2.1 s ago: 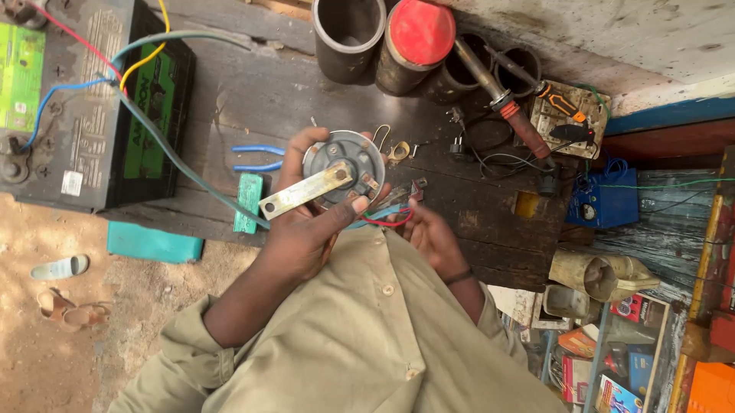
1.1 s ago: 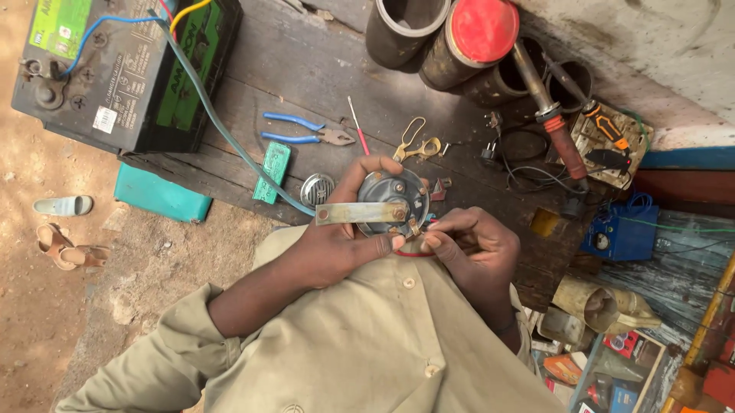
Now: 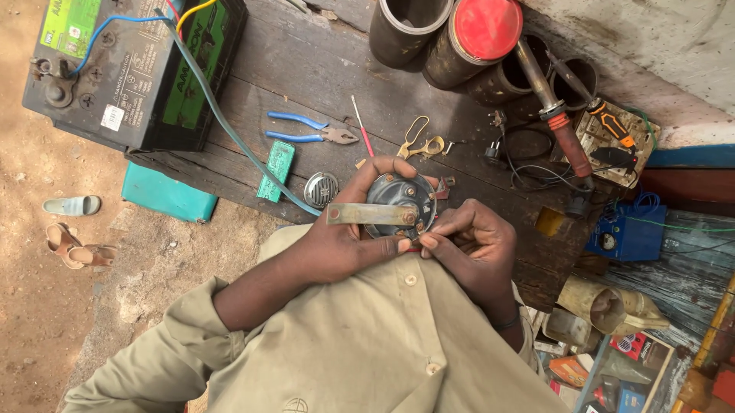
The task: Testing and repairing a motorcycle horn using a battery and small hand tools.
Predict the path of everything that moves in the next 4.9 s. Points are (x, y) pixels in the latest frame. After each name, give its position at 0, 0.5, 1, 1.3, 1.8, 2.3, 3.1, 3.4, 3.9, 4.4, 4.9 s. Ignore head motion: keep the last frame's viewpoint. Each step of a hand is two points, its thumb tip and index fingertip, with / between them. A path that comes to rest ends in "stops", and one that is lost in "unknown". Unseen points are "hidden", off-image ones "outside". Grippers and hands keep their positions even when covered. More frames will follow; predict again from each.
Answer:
round horn with metal mounting bracket: (400, 206) (398, 204) (400, 211) (480, 276) hidden hidden hidden hidden hidden hidden hidden
grey-green cable with red and blue leads: (246, 153) (242, 148) (239, 153) (223, 157) (222, 187) (221, 174) (241, 163) (226, 168) (182, 193) (174, 191) (188, 173)
left hand: (412, 246)/(412, 174) (409, 244)/(413, 170) (413, 246)/(415, 174) (418, 247)/(426, 164) (425, 252)/(422, 176) (416, 239)/(414, 200) (418, 235)/(413, 197) (409, 224)/(399, 189) (350, 209)/(325, 177) (346, 204)/(317, 169) (354, 173)/(329, 137)
right hand: (426, 236)/(440, 237) (424, 228)/(437, 231) (430, 234)/(445, 236) (440, 236)/(443, 230) (447, 237)/(441, 235) (450, 230)/(441, 228) (442, 228)/(438, 226) (434, 217)/(432, 213) (371, 189)/(370, 183) (360, 187)/(359, 180) (397, 163)/(396, 163)

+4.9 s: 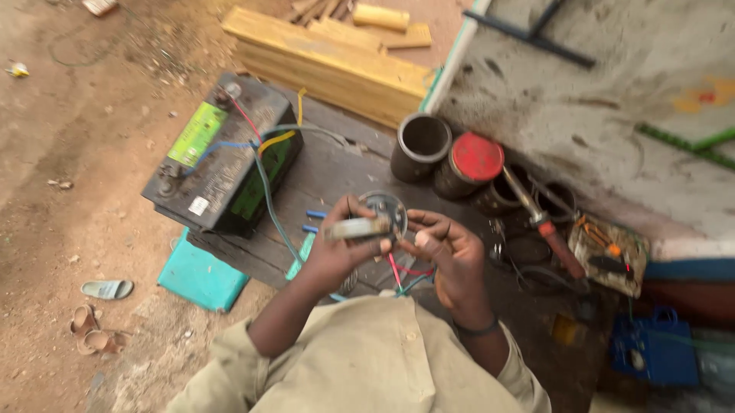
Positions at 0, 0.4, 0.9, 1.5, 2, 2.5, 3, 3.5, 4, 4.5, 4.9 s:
round horn with metal mounting bracket: (382, 216) (396, 203) (430, 206) (409, 210) stops
round horn with chrome grille, no bracket: (348, 282) (348, 282) (348, 282) (349, 276) (383, 230) (394, 243) (400, 242) (407, 240) stops
grey-green cable with red and blue leads: (278, 229) (289, 217) (298, 207) (284, 220) (277, 226) (280, 225) (283, 221) stops
left hand: (387, 247)/(371, 220) (389, 220)/(384, 213) (390, 213)/(384, 199) (351, 288)/(347, 262) (375, 196)/(419, 215) (383, 220)/(404, 216) (388, 264)/(406, 218) (401, 266)/(409, 216) (404, 267)/(405, 214) (405, 272)/(408, 217) (409, 276)/(410, 218)
right hand: (419, 239)/(418, 240) (467, 278)/(464, 279) (464, 297)/(462, 300) (446, 286)/(447, 289) (426, 293)/(422, 293) (443, 290)/(439, 291) (451, 279)/(447, 279) (449, 274)/(447, 275) (430, 267)/(430, 269) (424, 270)/(427, 272) (420, 272)/(423, 273)

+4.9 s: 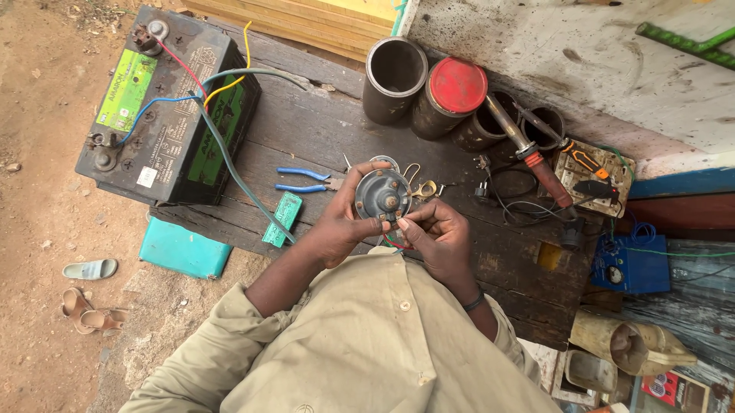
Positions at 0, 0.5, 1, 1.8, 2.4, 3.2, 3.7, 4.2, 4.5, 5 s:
round horn with chrome grille, no bracket: (382, 196) (381, 197) (380, 198) (382, 199) (379, 198) (379, 199) (379, 202) (379, 204) (376, 206) (376, 210)
left hand: (392, 231)/(387, 165) (389, 229)/(385, 166) (389, 231)/(386, 169) (393, 234)/(390, 172) (393, 234)/(390, 172) (394, 234)/(392, 172) (394, 235)/(391, 173) (394, 235)/(391, 173) (392, 237)/(392, 175) (392, 241)/(395, 182)

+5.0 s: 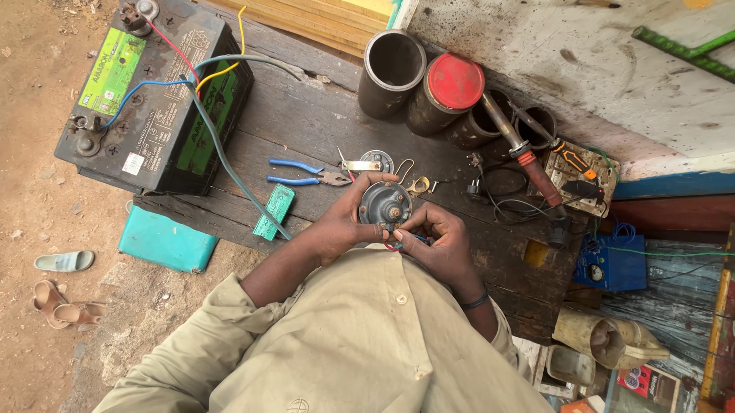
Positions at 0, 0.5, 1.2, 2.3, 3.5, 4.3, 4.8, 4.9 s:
round horn with metal mounting bracket: (376, 162) (376, 162) (376, 162) (376, 162) (376, 162) (376, 162) (388, 173) (393, 174)
round horn with chrome grille, no bracket: (385, 206) (384, 208) (384, 207) (386, 207) (335, 217) stops
grey-green cable with red and blue leads: (233, 177) (235, 178) (233, 177) (233, 180) (232, 177) (242, 182) (247, 185) (246, 187)
left hand: (392, 239)/(395, 180) (390, 241)/(394, 181) (374, 234)/(394, 179) (385, 237)/(395, 178) (351, 230)/(344, 204) (378, 189)/(355, 149) (383, 183)/(362, 156) (390, 179)/(361, 158)
right hand: (398, 233)/(406, 231) (394, 238)/(404, 235) (414, 236)/(418, 231) (401, 235)/(410, 219) (417, 229)/(422, 221) (456, 228)/(459, 227) (463, 224)/(462, 222) (461, 224)/(460, 221)

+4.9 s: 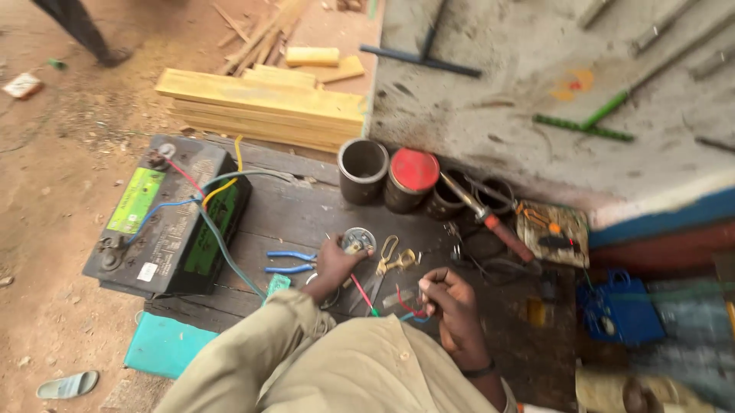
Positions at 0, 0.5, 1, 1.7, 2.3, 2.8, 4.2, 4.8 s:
round horn with metal mounting bracket: (357, 243) (331, 276) (338, 300) (355, 298) (343, 263) stops
left hand: (370, 253)/(343, 237) (328, 276)/(343, 269) (341, 331)/(339, 287) (356, 313)/(365, 280) (345, 276)/(352, 255) (362, 292)/(367, 260) (362, 299)/(371, 271) (362, 298)/(370, 274)
right hand: (425, 283)/(426, 282) (398, 309)/(397, 306) (389, 322)/(390, 321) (386, 321)/(387, 318) (386, 316)/(387, 314) (385, 310)/(386, 310) (378, 302)/(384, 301) (378, 303)/(384, 301)

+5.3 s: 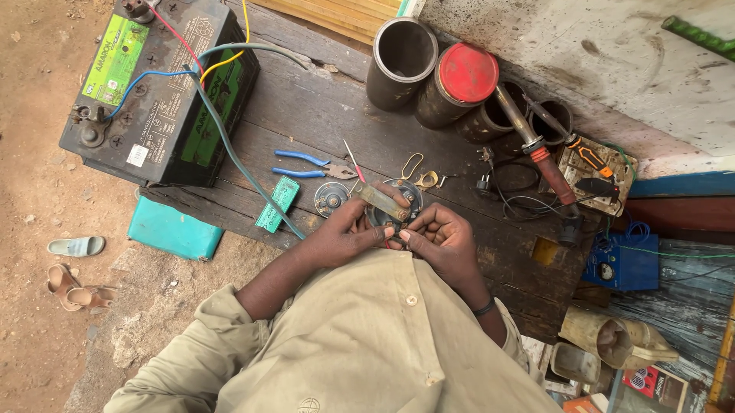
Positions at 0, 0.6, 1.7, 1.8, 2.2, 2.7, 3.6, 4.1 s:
left hand: (393, 231)/(403, 205) (395, 229)/(404, 201) (395, 230)/(404, 197) (393, 226)/(404, 199) (383, 219)/(397, 188) (393, 240)/(401, 191) (396, 237)/(402, 195) (397, 235)/(403, 195)
right hand: (405, 233)/(413, 229) (412, 231)/(428, 211) (410, 229)/(421, 213) stops

